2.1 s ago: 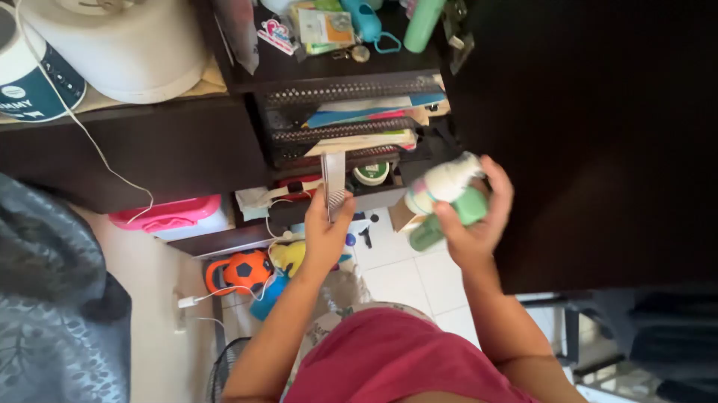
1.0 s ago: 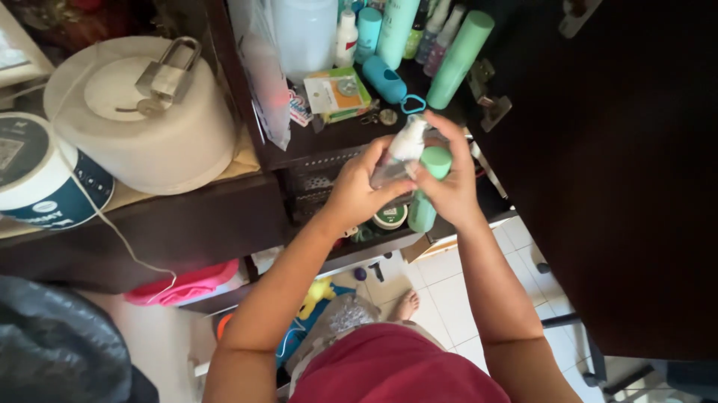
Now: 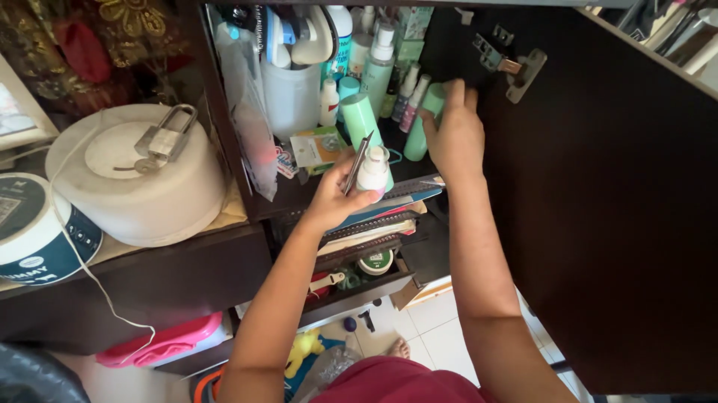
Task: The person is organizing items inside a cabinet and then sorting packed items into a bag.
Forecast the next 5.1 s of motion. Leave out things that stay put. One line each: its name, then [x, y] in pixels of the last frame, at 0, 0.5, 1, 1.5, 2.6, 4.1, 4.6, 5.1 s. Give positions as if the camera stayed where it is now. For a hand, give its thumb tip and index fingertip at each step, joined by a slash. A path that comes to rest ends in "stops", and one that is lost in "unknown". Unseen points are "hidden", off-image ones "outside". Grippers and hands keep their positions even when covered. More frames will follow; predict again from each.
small white pump bottle: [372, 174] [375, 166] [375, 172] [363, 151] [364, 120] hidden [361, 159] [361, 159]
mint green bottle: [363, 130] [360, 120] [374, 123] [406, 99] [396, 152] stops
mint green bottle: [424, 121] [394, 92] [383, 130] stops
metal comb: [358, 163] [360, 158] [361, 161] [345, 142] [309, 128] [288, 88] [264, 114] [264, 114]
green and orange card packets: [319, 149] [319, 149] [319, 149] [319, 149] [319, 149] [326, 171] [306, 198] [313, 199]
round metal tag with keyring: [358, 178] [358, 178] [358, 178] [358, 178] [358, 178] [358, 178] [353, 209] hidden
left hand: [379, 194]/[379, 163] [378, 190]/[377, 157] [374, 197]/[378, 165] [369, 169]/[365, 150] [322, 146]/[329, 142] [319, 194]/[327, 168] [322, 249]/[299, 225] [320, 225]/[309, 208]
right hand: [424, 113]/[445, 85] [394, 85]/[409, 56] [378, 153]/[377, 101] [395, 110]/[429, 64] [359, 125]/[362, 95] [311, 76]/[299, 65] [353, 220]/[353, 208] [343, 222]/[344, 210]

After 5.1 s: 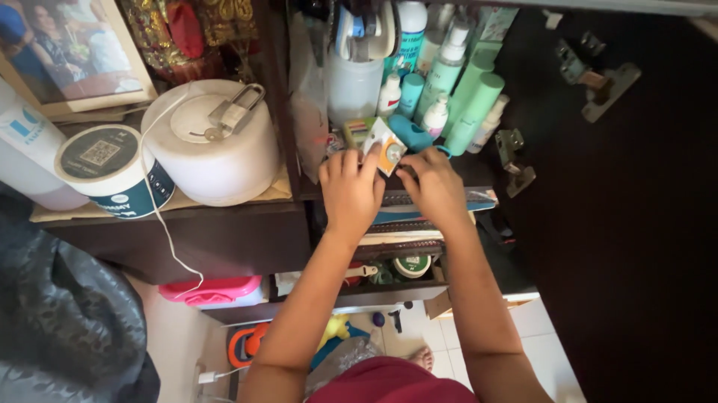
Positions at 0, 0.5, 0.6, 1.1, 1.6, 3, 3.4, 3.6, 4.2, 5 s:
dark cabinet door: [634, 224] [634, 224] [634, 224] [634, 224] [634, 224] [634, 224] [634, 224] [663, 266] [422, 118] [337, 157]
left hand: [378, 170]/[372, 151] [384, 155]/[366, 133] [387, 155]/[372, 126] [378, 157]/[382, 129] [373, 158]/[376, 130] [376, 187]/[351, 156] [362, 206]/[341, 181] [440, 268]/[424, 235] [326, 276]/[283, 260] outside
right hand: [400, 174]/[403, 162] [430, 151]/[432, 137] [420, 153]/[422, 126] [422, 164]/[417, 138] [401, 154]/[401, 133] [416, 221]/[410, 218] [542, 335]/[521, 348] [537, 347]/[532, 366] [357, 244]/[348, 258] [580, 370]/[553, 366]

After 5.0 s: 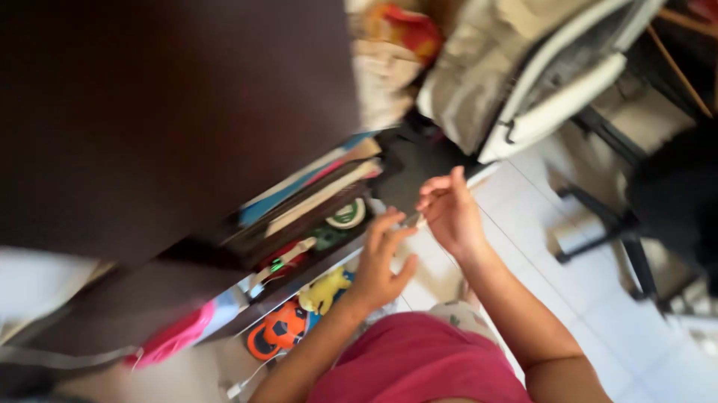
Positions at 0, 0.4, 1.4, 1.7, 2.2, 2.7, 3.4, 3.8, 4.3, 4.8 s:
cream carrier bag with window flap: [527, 73] [527, 73] [566, 29] [590, 20] outside outside [579, 42] stops
black fabric pouch: hidden hidden hidden hidden hidden outside [433, 127] [436, 142] [469, 175] [498, 190]
left hand: [415, 256]/[413, 230] [517, 155]/[509, 134] [483, 144]/[475, 152] [527, 112]/[514, 107] [599, 55]/outside [629, 9]/outside [417, 144]/[414, 130] [385, 195]/[396, 180] [485, 225]/[461, 194] [437, 226]/[442, 199]
right hand: [460, 174]/[436, 185] [562, 155]/[546, 148] [612, 65]/[636, 45] [648, 96]/[659, 71] [651, 91]/[668, 83] [632, 89]/[646, 73] [547, 69]/outside [501, 109]/[501, 62] [525, 173]/[519, 132] [601, 246]/[561, 232]

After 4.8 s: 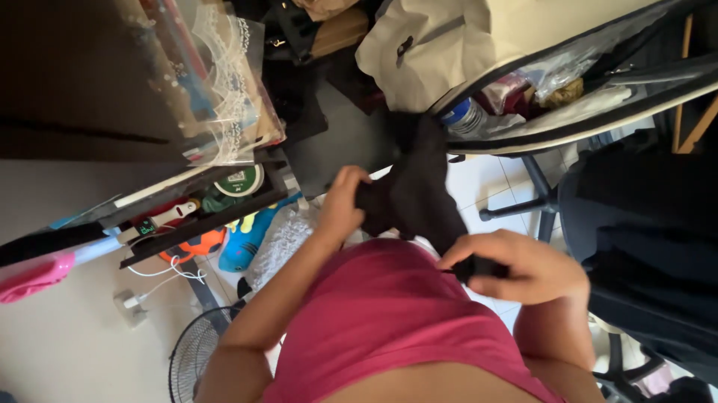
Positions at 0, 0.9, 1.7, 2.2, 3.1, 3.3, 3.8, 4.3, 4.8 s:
black fabric pouch: [415, 196] [404, 177] [445, 143] [407, 94] [411, 76] [405, 74] [408, 102] [422, 79] [467, 74]
left hand: [355, 207]/[366, 181] [331, 171]/[326, 149] [325, 103]/[347, 94] [348, 35]/[387, 4] [349, 50]/outside [369, 66]/outside [322, 78]/[356, 54] [371, 107]/[370, 39] [442, 50]/outside
right hand: [475, 302]/[444, 277] [473, 177]/[482, 159] [527, 121]/[540, 107] [468, 209]/[460, 191] [473, 25]/[481, 13] [472, 44]/[460, 32] [473, 74]/[488, 46] [486, 44]/outside [498, 65]/[546, 13]

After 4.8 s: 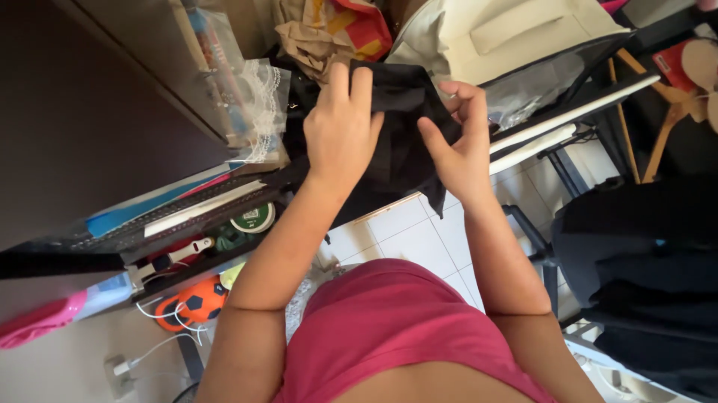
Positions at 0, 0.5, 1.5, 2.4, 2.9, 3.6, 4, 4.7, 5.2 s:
cream carrier bag with window flap: [522, 67] [522, 67] [522, 67] [522, 67] [522, 67] [522, 67] [522, 67] [528, 118] [539, 117]
black fabric pouch: [398, 129] [398, 148] [401, 297] [399, 265] [380, 259] [361, 232] [340, 168] [375, 161] [375, 161]
left hand: [380, 114]/[365, 79] [390, 151]/[371, 80] [370, 289]/[378, 262] [407, 280]/[395, 258] [365, 279]/[356, 268] [349, 234]/[346, 221] [324, 179]/[311, 176] [556, 170]/[572, 136] [555, 147]/[552, 143]
right hand: [421, 123]/[443, 87] [433, 149]/[435, 100] [422, 283]/[389, 241] [431, 262]/[422, 257] [347, 192]/[343, 165] [359, 197]/[356, 181] [442, 195]/[431, 176] [657, 191]/[640, 154] [673, 198]/[647, 168]

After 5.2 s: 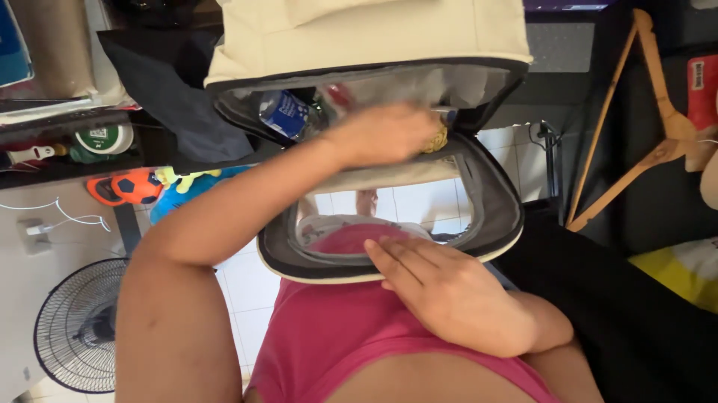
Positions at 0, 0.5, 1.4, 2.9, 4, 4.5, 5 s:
cream carrier bag with window flap: [370, 95] [361, 78] [359, 73] [377, 102] stops
black fabric pouch: [174, 95] [174, 95] [174, 95] [174, 95] [174, 95] [206, 147] [227, 149]
crumpled yellow wad: [433, 137] hidden hidden [206, 233] [213, 200] [213, 180] [249, 180]
crumpled yellow wad: hidden hidden hidden [146, 273] [194, 180] [190, 209] hidden
left hand: [412, 137]/[417, 129] [424, 132]/[438, 100] [435, 102]/[450, 85] [171, 267]/[146, 253] [174, 148]/[189, 142] [194, 199]/[191, 180] [197, 113]/[202, 96]
right hand: [392, 287]/[374, 241] [386, 285]/[370, 240] [386, 279]/[371, 235] [177, 296]/[122, 239] [152, 202]/[150, 188] [160, 184]/[161, 149] [216, 177]/[234, 142]

